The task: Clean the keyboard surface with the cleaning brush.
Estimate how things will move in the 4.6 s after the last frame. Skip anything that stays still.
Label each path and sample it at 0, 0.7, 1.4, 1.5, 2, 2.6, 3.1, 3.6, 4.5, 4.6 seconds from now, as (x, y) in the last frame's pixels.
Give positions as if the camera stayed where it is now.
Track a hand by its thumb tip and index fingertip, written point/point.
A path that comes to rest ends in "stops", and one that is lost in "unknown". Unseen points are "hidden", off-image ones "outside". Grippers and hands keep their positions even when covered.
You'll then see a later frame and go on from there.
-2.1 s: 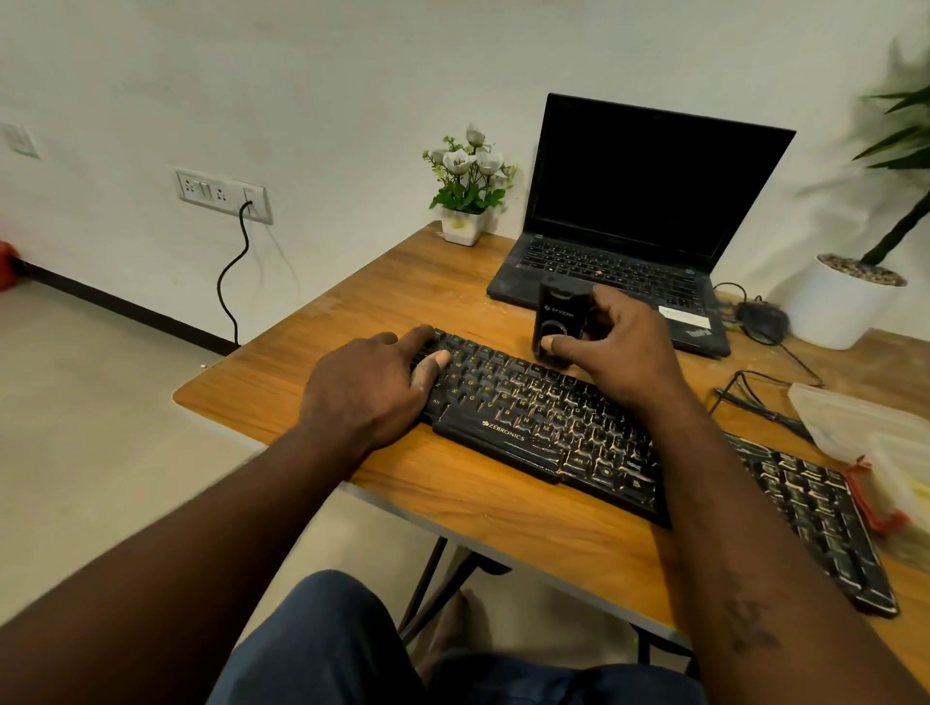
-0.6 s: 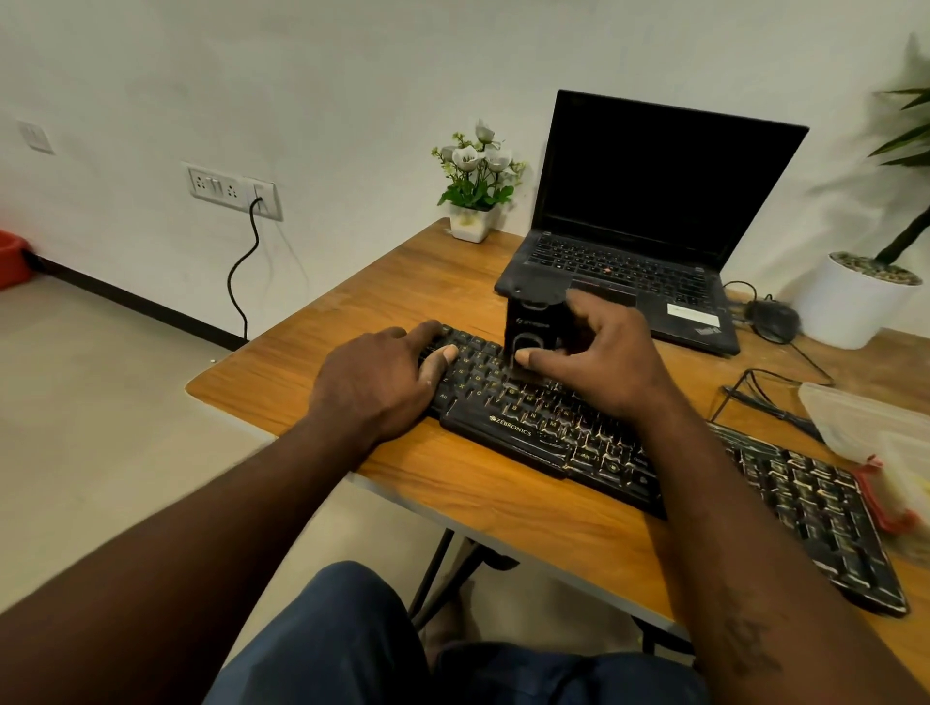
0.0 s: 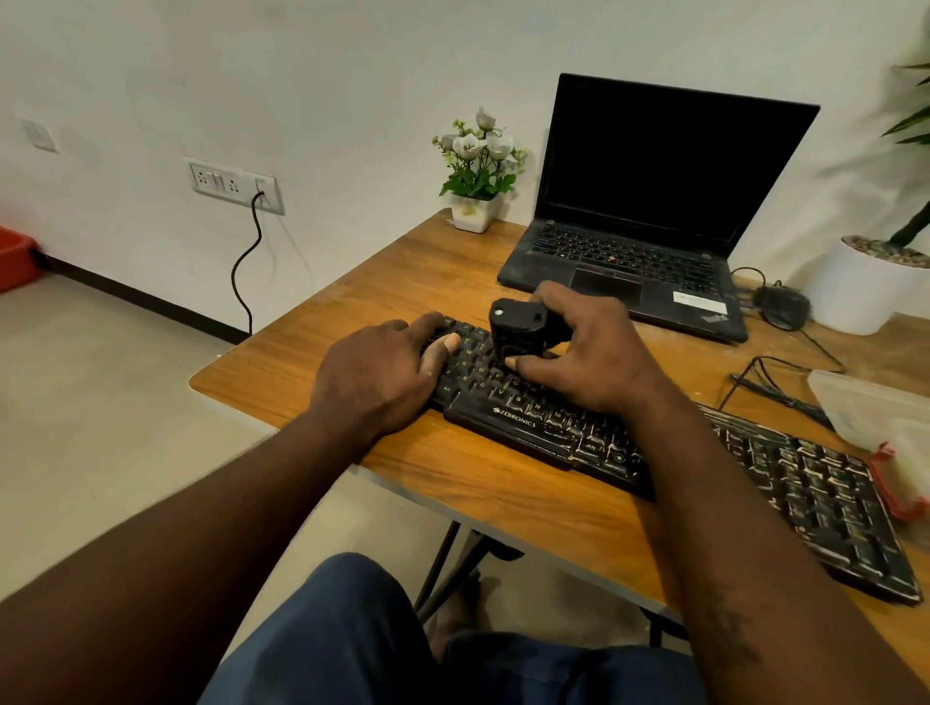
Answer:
black cleaning brush: (520, 330) (586, 331) (538, 324) (521, 330) (536, 321) (508, 335) (497, 327) (484, 322) (532, 342) (522, 353)
right hand: (515, 365)/(523, 325) (572, 368)/(572, 308) (524, 356)/(534, 307) (511, 361)/(519, 311) (521, 350)/(530, 295) (495, 370)/(501, 325) (485, 361)/(496, 319) (470, 359)/(486, 319) (523, 376)/(520, 318) (516, 395)/(509, 338)

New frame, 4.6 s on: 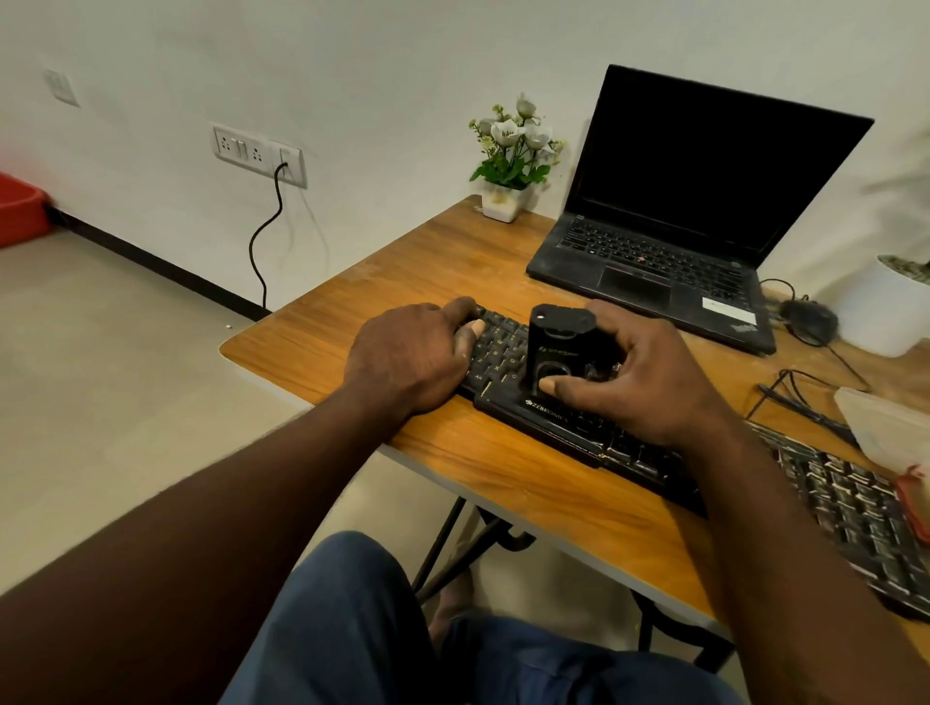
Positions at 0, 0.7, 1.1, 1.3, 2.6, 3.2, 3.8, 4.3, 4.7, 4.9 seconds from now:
black cleaning brush: (562, 347) (613, 397) (589, 380) (538, 386) (618, 427) (529, 350) (608, 384) (662, 398) (643, 429) (670, 441)
left hand: (476, 314)/(473, 302) (477, 313)/(472, 298) (475, 314)/(474, 295) (475, 314)/(473, 296) (475, 316)/(477, 295) (466, 312)/(473, 293) (469, 314)/(476, 295) (552, 368)/(538, 355) (568, 364)/(546, 356) (564, 359)/(545, 351)
right hand: (553, 389)/(550, 332) (595, 430)/(609, 383) (566, 417)/(582, 376) (523, 419)/(542, 381) (592, 452)/(614, 395) (507, 371)/(528, 326) (598, 413)/(608, 354) (644, 429)/(659, 368) (621, 462)/(632, 410) (645, 478)/(660, 429)

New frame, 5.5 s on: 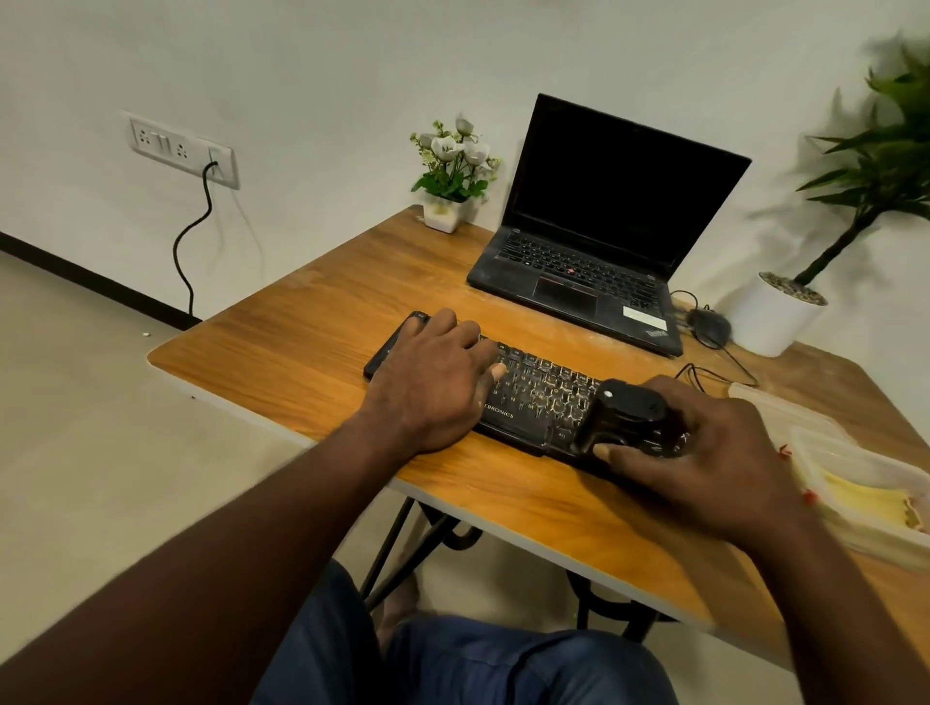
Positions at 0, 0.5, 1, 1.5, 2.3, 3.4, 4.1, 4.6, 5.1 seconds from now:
black cleaning brush: (625, 419) (575, 380) (576, 329) (552, 323) (528, 326) (522, 318) (582, 337) (521, 339) (524, 328)
left hand: (498, 362)/(484, 358) (497, 360)/(484, 359) (492, 356)/(479, 356) (454, 332)/(450, 326) (485, 376)/(463, 331) (484, 376)/(460, 328) (485, 381)/(460, 328) stops
right hand: (606, 456)/(612, 411) (564, 414)/(567, 366) (565, 359)/(569, 312) (540, 347)/(545, 303) (519, 351)/(526, 317) (509, 349)/(518, 304) (569, 367)/(573, 323) (525, 366)/(516, 332) (524, 358)/(523, 327)

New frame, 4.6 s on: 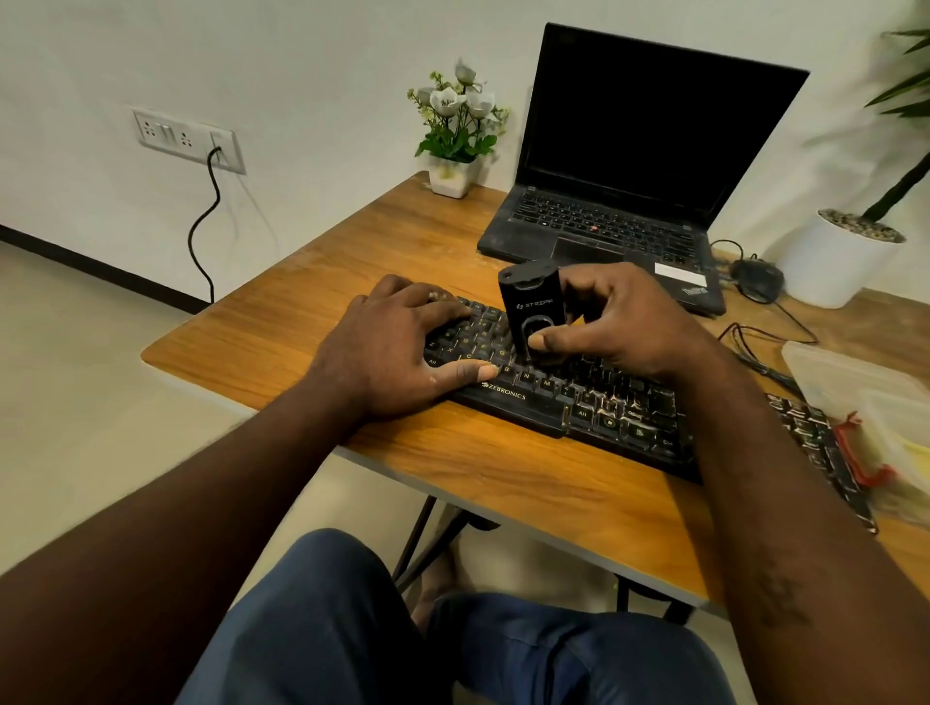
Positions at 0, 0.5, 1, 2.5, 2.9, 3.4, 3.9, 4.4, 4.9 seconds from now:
black cleaning brush: (533, 308) (536, 296) (527, 276) (543, 290) (579, 276) (541, 293) (592, 332) (478, 301) (527, 289)
left hand: (493, 360)/(466, 302) (494, 361)/(467, 300) (494, 361)/(465, 300) (490, 343)/(468, 299) (459, 314)/(463, 297) (452, 312)/(459, 301) (448, 312)/(458, 301) (427, 308)/(444, 276) (425, 314)/(445, 280)
right hand: (539, 339)/(528, 300) (539, 330)/(536, 294) (520, 309)/(527, 270) (530, 311)/(541, 276) (568, 290)/(586, 244) (527, 319)/(544, 270) (586, 367)/(590, 319) (474, 334)/(488, 295) (517, 327)/(527, 278)

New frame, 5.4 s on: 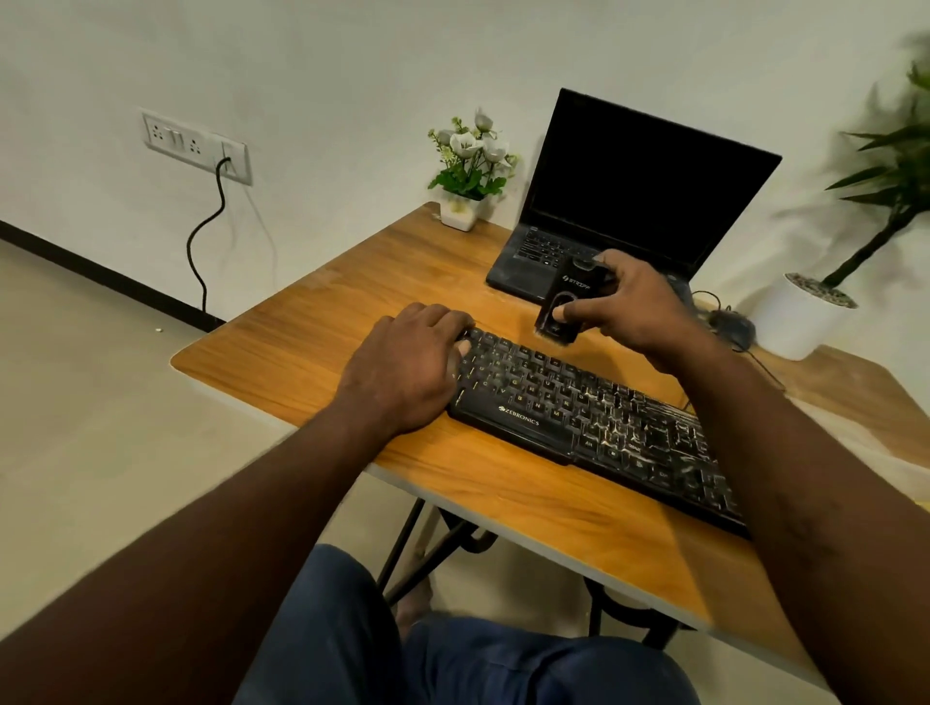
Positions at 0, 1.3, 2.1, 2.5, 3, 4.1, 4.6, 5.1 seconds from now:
black cleaning brush: (571, 299) (525, 310) (629, 328) (565, 316) (603, 333) (475, 282) (632, 350) (686, 369)
left hand: (461, 338)/(466, 319) (537, 386)/(501, 345) (536, 385)/(502, 348) (539, 387)/(503, 352) (540, 388)/(503, 351) (528, 374)/(483, 355) (529, 378)/(482, 356) (532, 382)/(486, 367)
right hand: (558, 312)/(577, 272) (518, 329)/(512, 253) (618, 347)/(624, 282) (556, 328)/(572, 287) (601, 342)/(601, 316) (469, 298)/(477, 267) (635, 363)/(621, 322) (686, 385)/(675, 344)

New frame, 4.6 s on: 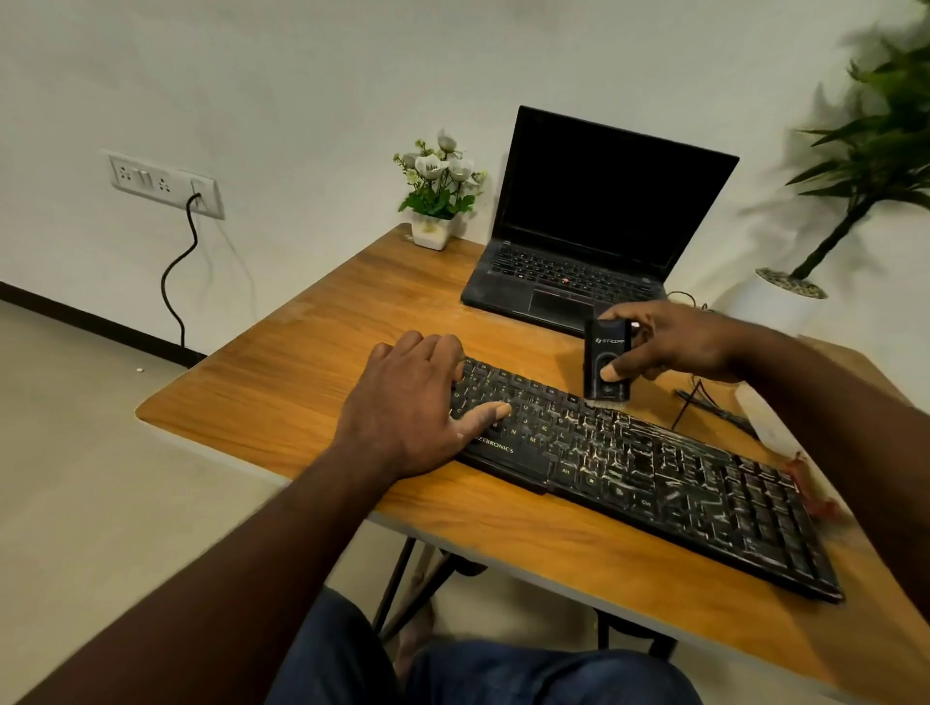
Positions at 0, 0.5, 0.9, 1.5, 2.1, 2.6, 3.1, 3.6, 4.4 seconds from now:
black cleaning brush: (607, 359) (661, 375) (600, 370) (567, 372) (628, 370) (612, 377) (624, 336) (599, 363) (598, 367)
right hand: (611, 372)/(594, 332) (663, 390)/(649, 350) (596, 396)/(587, 337) (561, 398)/(560, 339) (619, 392)/(612, 333) (612, 399)/(593, 348) (619, 358)/(609, 300) (599, 383)/(581, 335) (596, 388)/(577, 336)

